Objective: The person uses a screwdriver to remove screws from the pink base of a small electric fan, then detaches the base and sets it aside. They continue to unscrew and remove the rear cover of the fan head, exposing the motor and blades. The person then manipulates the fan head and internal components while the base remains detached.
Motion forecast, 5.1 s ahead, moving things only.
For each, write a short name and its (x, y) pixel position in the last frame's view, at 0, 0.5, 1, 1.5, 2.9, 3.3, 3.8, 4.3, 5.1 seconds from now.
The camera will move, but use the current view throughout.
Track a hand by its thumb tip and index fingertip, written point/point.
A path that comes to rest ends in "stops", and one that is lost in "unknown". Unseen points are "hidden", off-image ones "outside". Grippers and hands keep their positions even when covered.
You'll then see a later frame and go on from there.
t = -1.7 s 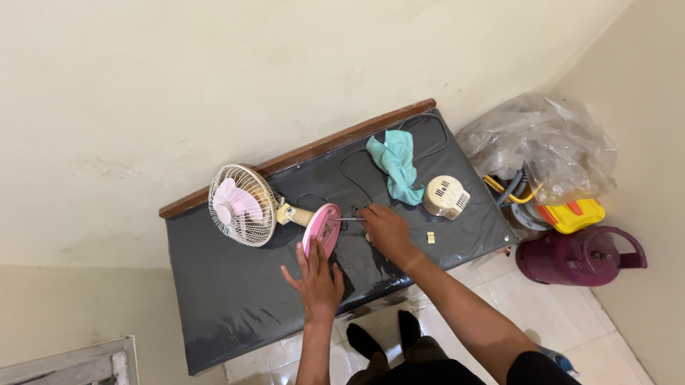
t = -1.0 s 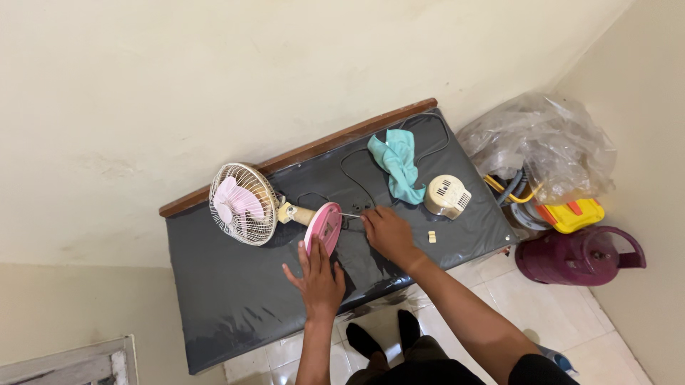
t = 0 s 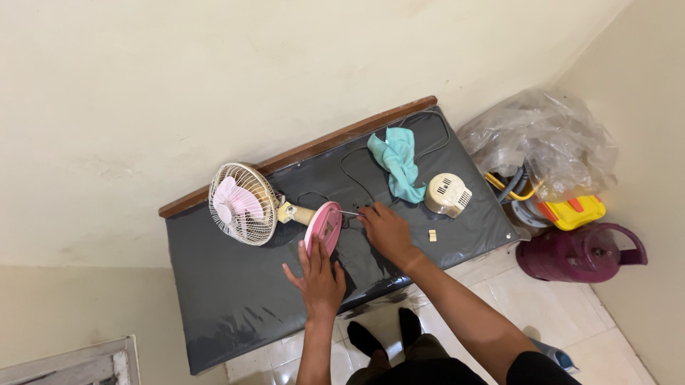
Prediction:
blue-handled screwdriver: (360, 214) (359, 215) (359, 216) (360, 215) (406, 228) (406, 226) (410, 229) stops
left hand: (335, 264)/(319, 239) (335, 265)/(317, 239) (335, 266)/(318, 240) (337, 265)/(320, 238) (343, 260)/(322, 238) (369, 271)/(355, 244) (361, 271)/(347, 244) (342, 272)/(324, 247) (340, 274)/(325, 248)
right hand: (359, 218)/(361, 213) (359, 218)/(362, 214) (360, 218)/(361, 211) (361, 218)/(363, 211) (412, 235)/(409, 229) (411, 235)/(409, 226) (383, 227)/(383, 217) (344, 219)/(344, 210) (334, 212)/(337, 208)

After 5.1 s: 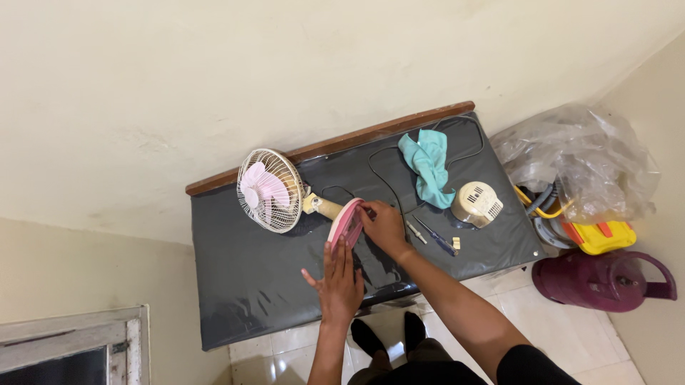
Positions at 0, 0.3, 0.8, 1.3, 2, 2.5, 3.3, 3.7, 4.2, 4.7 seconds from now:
left hand: (357, 271)/(345, 244) (357, 270)/(346, 243) (357, 268)/(346, 242) (357, 268)/(345, 242) (357, 269)/(345, 243) (357, 268)/(345, 242) (357, 267)/(346, 242) (359, 268)/(347, 243) (361, 267)/(346, 241) (382, 272)/(374, 246)
right hand: (358, 208)/(361, 205) (357, 208)/(361, 203) (360, 204)/(362, 205) (358, 204)/(364, 204) (356, 208)/(361, 205) (356, 208)/(361, 204) (357, 209)/(362, 204) (357, 208)/(361, 203) (386, 224)/(387, 219) (402, 241)/(402, 235)

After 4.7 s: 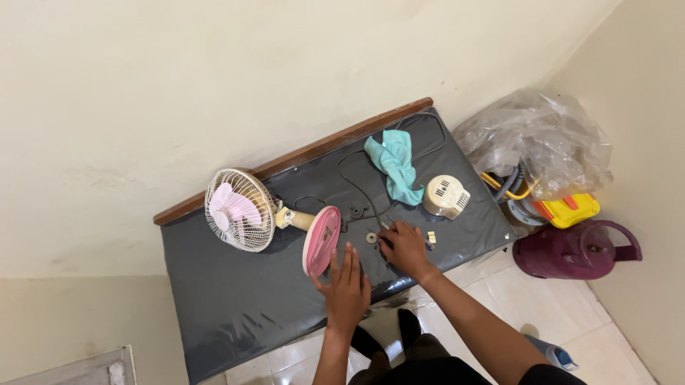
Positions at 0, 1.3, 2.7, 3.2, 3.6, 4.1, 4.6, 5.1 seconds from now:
blue-handled screwdriver: (428, 246) (393, 237) (370, 236) stops
left hand: (364, 276)/(353, 251) (363, 281)/(347, 253) (348, 290)/(330, 263) stops
right hand: (381, 242)/(380, 236) (388, 242)/(386, 234) (371, 238)/(370, 232) (371, 238)/(370, 232) (367, 239)/(366, 235) stops

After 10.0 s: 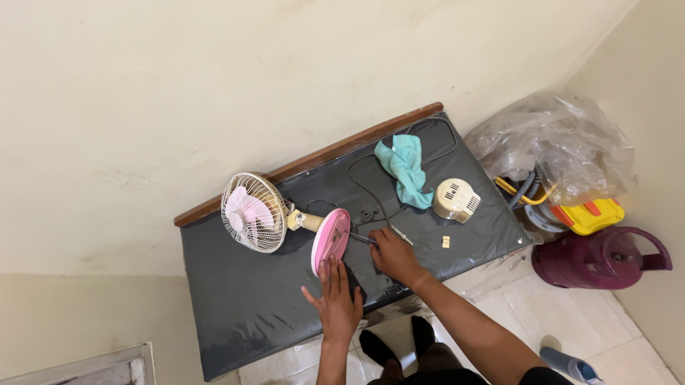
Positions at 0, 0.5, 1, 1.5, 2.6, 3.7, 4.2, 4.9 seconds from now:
pink fan base plate: (332, 241) (333, 241) (332, 243) (331, 248) (332, 246) (333, 250) (342, 251) (381, 244)
blue-handled screwdriver: (368, 240) (369, 240) (376, 239) (406, 235) (428, 237) stops
left hand: (357, 289)/(338, 261) (357, 289)/(339, 261) (364, 289)/(345, 260) (381, 288)/(366, 259) (361, 293)/(345, 267) (323, 284)/(310, 270) (331, 286)/(318, 270) (369, 282)/(364, 268)
right hand: (372, 246)/(371, 238) (374, 245)/(371, 238) (382, 245)/(379, 236) (408, 240)/(407, 233) (377, 242)/(379, 235) (352, 239)/(354, 230) (361, 243)/(361, 236) (388, 233)/(388, 226)

